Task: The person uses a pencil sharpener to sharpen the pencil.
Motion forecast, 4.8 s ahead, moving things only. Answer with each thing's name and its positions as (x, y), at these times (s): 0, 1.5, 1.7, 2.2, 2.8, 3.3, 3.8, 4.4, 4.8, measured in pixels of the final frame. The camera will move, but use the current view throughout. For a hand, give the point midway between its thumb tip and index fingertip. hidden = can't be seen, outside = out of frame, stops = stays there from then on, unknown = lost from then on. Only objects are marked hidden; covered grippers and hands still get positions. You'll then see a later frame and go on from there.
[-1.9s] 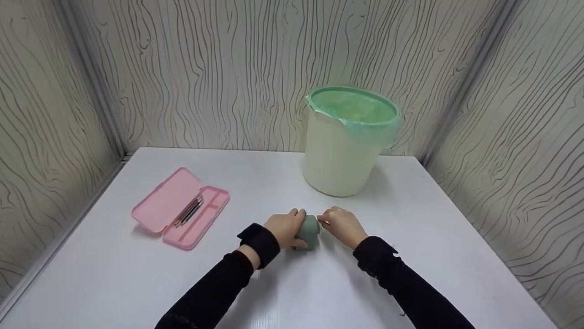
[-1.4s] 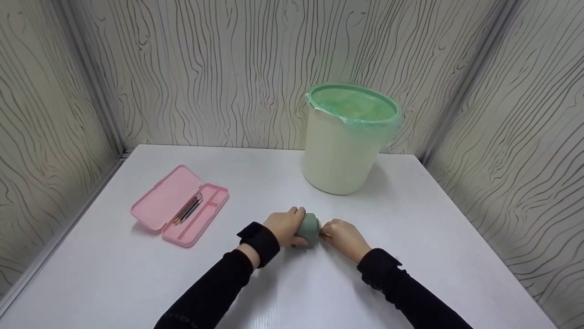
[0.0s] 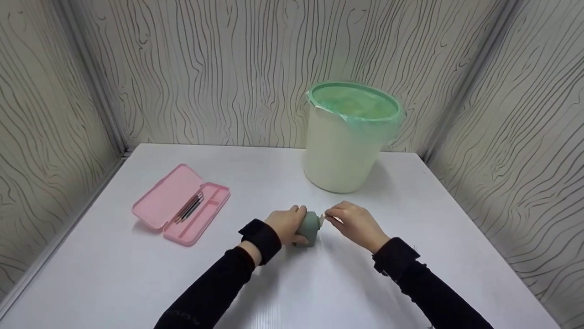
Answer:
right hand: (333, 227) (329, 244) (329, 247) (333, 248) (335, 229) (330, 220) (328, 227) (329, 238) (329, 243)

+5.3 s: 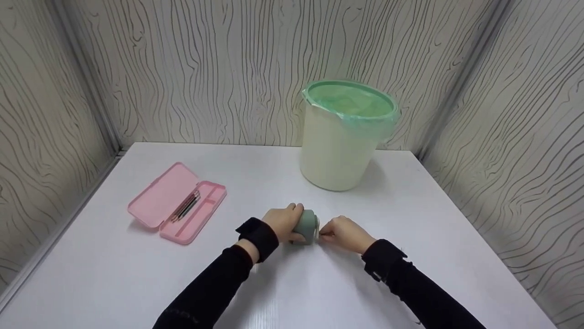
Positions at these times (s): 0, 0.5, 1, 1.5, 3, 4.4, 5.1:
green hand-crank pencil sharpener: (306, 226) (306, 225) (305, 225) (306, 226) (306, 226) (322, 224) (319, 226)
left hand: (310, 234) (310, 234) (310, 234) (310, 234) (309, 234) (328, 233) (309, 231)
right hand: (327, 246) (330, 245) (331, 231) (326, 217) (326, 245) (330, 235) (329, 234)

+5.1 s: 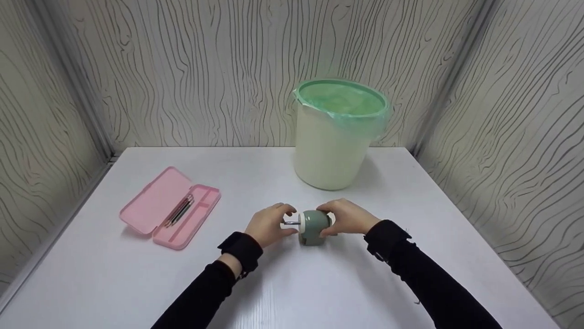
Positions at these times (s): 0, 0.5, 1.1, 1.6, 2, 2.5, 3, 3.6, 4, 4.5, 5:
teal pencil: (292, 223) (294, 223) (294, 223) (294, 223) (294, 223) (293, 223) (293, 223) (292, 223) (292, 223) (292, 223) (279, 223)
left hand: (303, 231) (297, 233) (297, 233) (295, 232) (294, 233) (292, 233) (291, 234) (290, 233) (289, 234) (287, 233) (274, 233)

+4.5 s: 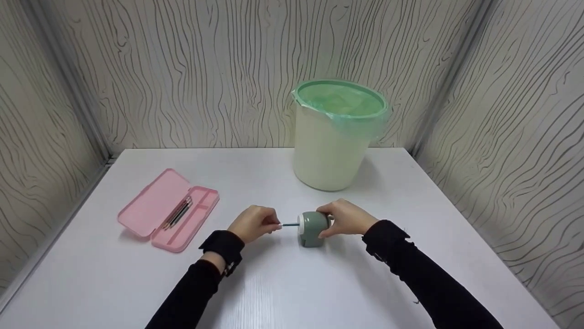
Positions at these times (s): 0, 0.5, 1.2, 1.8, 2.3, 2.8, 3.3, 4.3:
teal pencil: (291, 225) (278, 225) (278, 212) (283, 199) (289, 192) (291, 193) (287, 196) (276, 209)
left hand: (287, 235) (273, 235) (271, 228) (281, 219) (288, 213) (290, 215) (288, 216) (277, 220)
right hand: (326, 238) (325, 237) (324, 236) (312, 218) (298, 206) (295, 205) (290, 212) (290, 218)

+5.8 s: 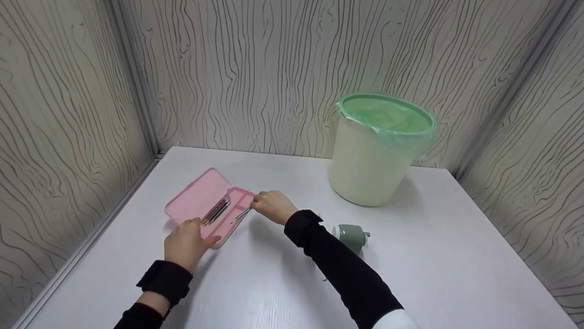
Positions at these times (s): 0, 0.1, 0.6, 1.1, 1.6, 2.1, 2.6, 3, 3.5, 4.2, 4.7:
teal pencil: (243, 214) (241, 212) (221, 210) (217, 213) (219, 216) stops
left hand: (217, 242) (218, 245) (223, 246) (224, 246) (224, 248) (225, 248) (226, 248) (226, 249) (229, 245) (287, 237) (311, 245)
right hand: (264, 213) (263, 213) (247, 208) (240, 212) (235, 212) (232, 213) (234, 212) (240, 210) (259, 212) (316, 222) (347, 244)

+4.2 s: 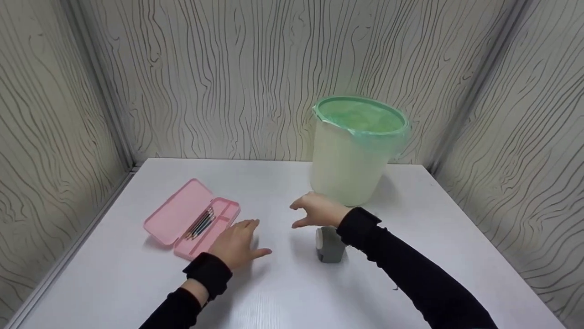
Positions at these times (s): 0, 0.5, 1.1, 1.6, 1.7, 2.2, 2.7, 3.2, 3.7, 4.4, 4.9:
green hand-crank pencil sharpener: (329, 244) (330, 244) (331, 243) (325, 236) (323, 234) (320, 233) (315, 232) (312, 247) (311, 252) (306, 246) (306, 246)
left hand: (271, 244) (296, 250) (303, 249) (316, 246) (319, 244) (324, 244) (320, 244) (315, 257) (310, 260) (314, 253) (312, 258)
right hand: (299, 226) (331, 245) (336, 246) (329, 238) (327, 237) (326, 236) (324, 235) (323, 247) (322, 256) (316, 252) (314, 257)

